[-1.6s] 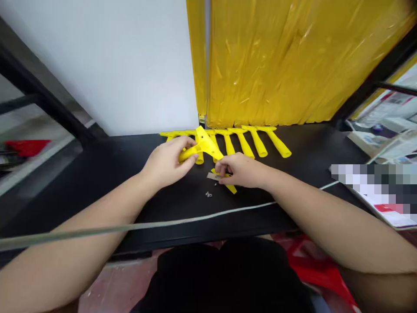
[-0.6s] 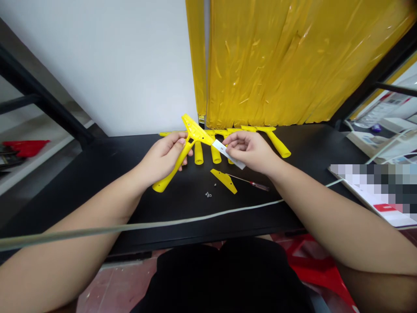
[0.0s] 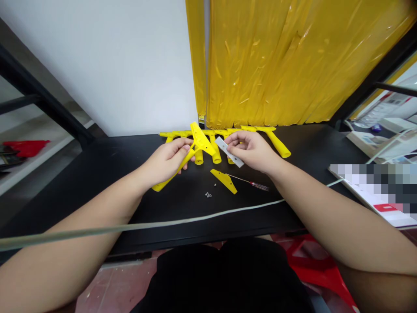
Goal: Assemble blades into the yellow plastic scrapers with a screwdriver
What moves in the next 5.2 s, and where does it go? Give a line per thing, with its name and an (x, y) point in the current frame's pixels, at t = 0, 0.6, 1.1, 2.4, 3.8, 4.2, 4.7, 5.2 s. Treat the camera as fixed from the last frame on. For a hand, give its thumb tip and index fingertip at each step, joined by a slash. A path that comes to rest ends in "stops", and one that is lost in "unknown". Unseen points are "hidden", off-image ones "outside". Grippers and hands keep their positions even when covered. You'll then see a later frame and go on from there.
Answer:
yellow plastic scraper body: (187, 158) (194, 167) (194, 167) (197, 175) (196, 175) (196, 173) (198, 172) (193, 165)
metal scraper blade: (229, 152) (220, 148) (222, 154) (221, 164) (219, 158) (221, 162) (220, 162) (212, 155)
left hand: (192, 147)/(198, 146) (201, 159)/(205, 159) (201, 160)/(205, 160) (206, 169)/(212, 163) (204, 165)/(209, 160) (207, 178)/(210, 161) (203, 173)/(218, 162) (198, 167)/(210, 155)
right hand: (225, 153)/(225, 146) (222, 151)/(221, 147) (227, 158)/(224, 144) (217, 167)/(221, 154) (218, 159)/(222, 159) (215, 169)/(221, 164) (213, 170)/(223, 163) (225, 187)/(226, 180)

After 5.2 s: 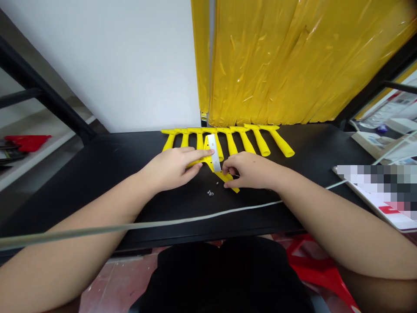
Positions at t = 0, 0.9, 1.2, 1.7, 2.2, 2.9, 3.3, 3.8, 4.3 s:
metal scraper blade: (214, 153) (212, 150) (210, 147) (217, 156) (218, 164) (222, 155) stops
yellow plastic cover plate: (227, 180) (223, 175) (223, 174) (223, 153) (220, 154) (220, 157) (221, 158) stops
left hand: (200, 164)/(212, 153) (199, 162)/(210, 150) (197, 159)/(206, 145) (203, 165)/(213, 155) (203, 166)/(210, 156) (205, 168)/(213, 157) stops
right hand: (227, 186)/(228, 178) (231, 180)/(228, 180) (236, 171)/(229, 173) (227, 157)/(228, 150) (223, 159)/(224, 152) (219, 160)/(224, 154) stops

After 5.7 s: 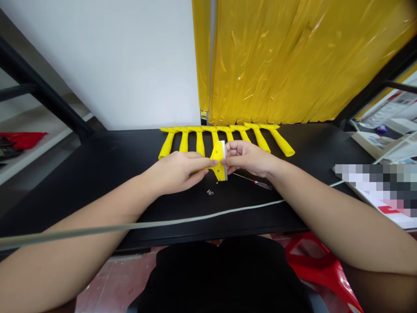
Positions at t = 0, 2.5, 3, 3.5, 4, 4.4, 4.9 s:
yellow plastic scraper body: (205, 169) (199, 149) (197, 146) (200, 146) (201, 148) stops
metal scraper blade: (225, 161) (218, 148) (214, 144) (217, 139) (217, 139) (219, 143) (220, 145)
yellow plastic cover plate: (220, 161) (212, 149) (209, 145) (212, 142) (213, 144) stops
tiny silver screw: (217, 183) (217, 183) (216, 170) (214, 155) (214, 155) hidden hidden
left hand: (205, 170)/(216, 166) (199, 160)/(208, 159) (195, 157)/(203, 155) (200, 157)/(209, 155) (201, 158)/(210, 156) (202, 158)/(211, 156) (202, 159)/(214, 157)
right hand: (218, 168)/(224, 158) (238, 190)/(237, 195) (219, 175)/(218, 182) (213, 157)/(217, 153) (212, 160)/(218, 153) (214, 159)/(222, 144) (212, 159)/(220, 143)

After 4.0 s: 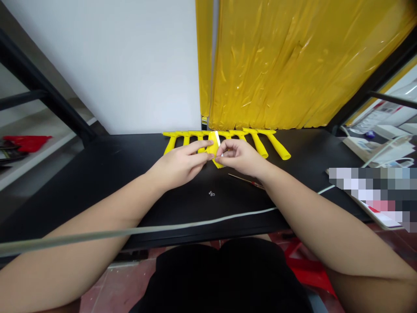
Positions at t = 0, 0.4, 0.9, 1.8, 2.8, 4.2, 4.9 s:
yellow plastic scraper body: (204, 151) (207, 151) (207, 151) (196, 145) (205, 166) (184, 161) (190, 167)
metal scraper blade: (219, 143) (220, 147) (221, 149) (210, 139) (229, 164) (205, 128) (213, 133)
yellow plastic cover plate: (214, 148) (216, 149) (216, 150) (205, 140) (224, 165) hidden hidden
left hand: (204, 161)/(212, 159) (205, 161)/(213, 159) (204, 162)/(216, 160) (193, 152)/(205, 148) (208, 174)/(223, 174) (197, 143)/(192, 135) (205, 150)/(199, 142)
right hand: (214, 163)/(220, 156) (216, 162)/(223, 148) (214, 162)/(221, 147) (215, 196)/(215, 198) (220, 158)/(229, 144) (220, 183)/(218, 190) (216, 152)/(221, 149)

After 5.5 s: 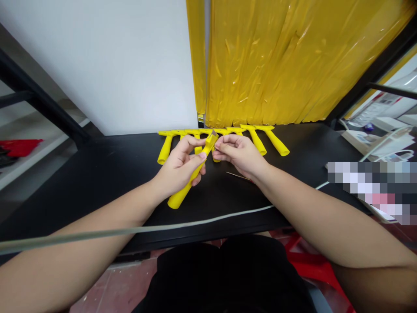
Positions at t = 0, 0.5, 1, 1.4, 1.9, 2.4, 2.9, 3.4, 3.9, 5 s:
yellow plastic scraper body: (192, 174) (197, 162) (189, 168) (190, 175) (191, 177) (190, 177) (186, 172) (183, 166) stops
metal scraper blade: (215, 135) (224, 148) (209, 134) (215, 143) (215, 142) (215, 143) (212, 145) (202, 135) (201, 132) (200, 131)
small screwdriver: (243, 177) (243, 177) (243, 177) (243, 177) (243, 177) (243, 177) (243, 177) (242, 174) (227, 147) (225, 146)
left hand: (210, 156)/(203, 148) (210, 170)/(207, 157) (202, 150)/(197, 142) (207, 156)/(205, 148) (208, 159)/(210, 150) (208, 161)/(211, 152) (202, 154)/(202, 147) (196, 148)/(192, 140) (202, 147)/(191, 139) (201, 150)/(190, 140)
right hand: (210, 145)/(217, 146) (215, 144)/(214, 142) (217, 141)/(224, 141) (215, 144)/(222, 143) (213, 150)/(218, 147) (210, 152)/(216, 149) (229, 157)/(236, 152) (249, 178)/(250, 179) (228, 154)/(232, 152) (227, 152)/(232, 148)

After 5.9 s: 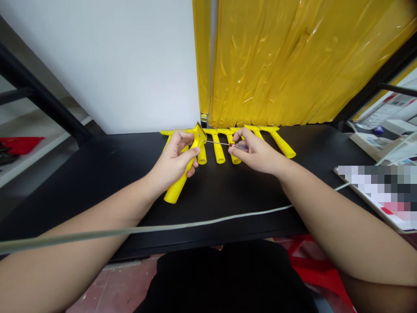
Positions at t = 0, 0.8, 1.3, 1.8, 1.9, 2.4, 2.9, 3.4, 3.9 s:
right hand: (230, 148)/(234, 148) (231, 143)/(235, 153) (231, 142)/(237, 153) (226, 142)/(241, 153) (226, 142)/(240, 152) (232, 140)/(243, 153) (228, 145)/(235, 154) (228, 146)/(235, 144) (228, 148)/(233, 146)

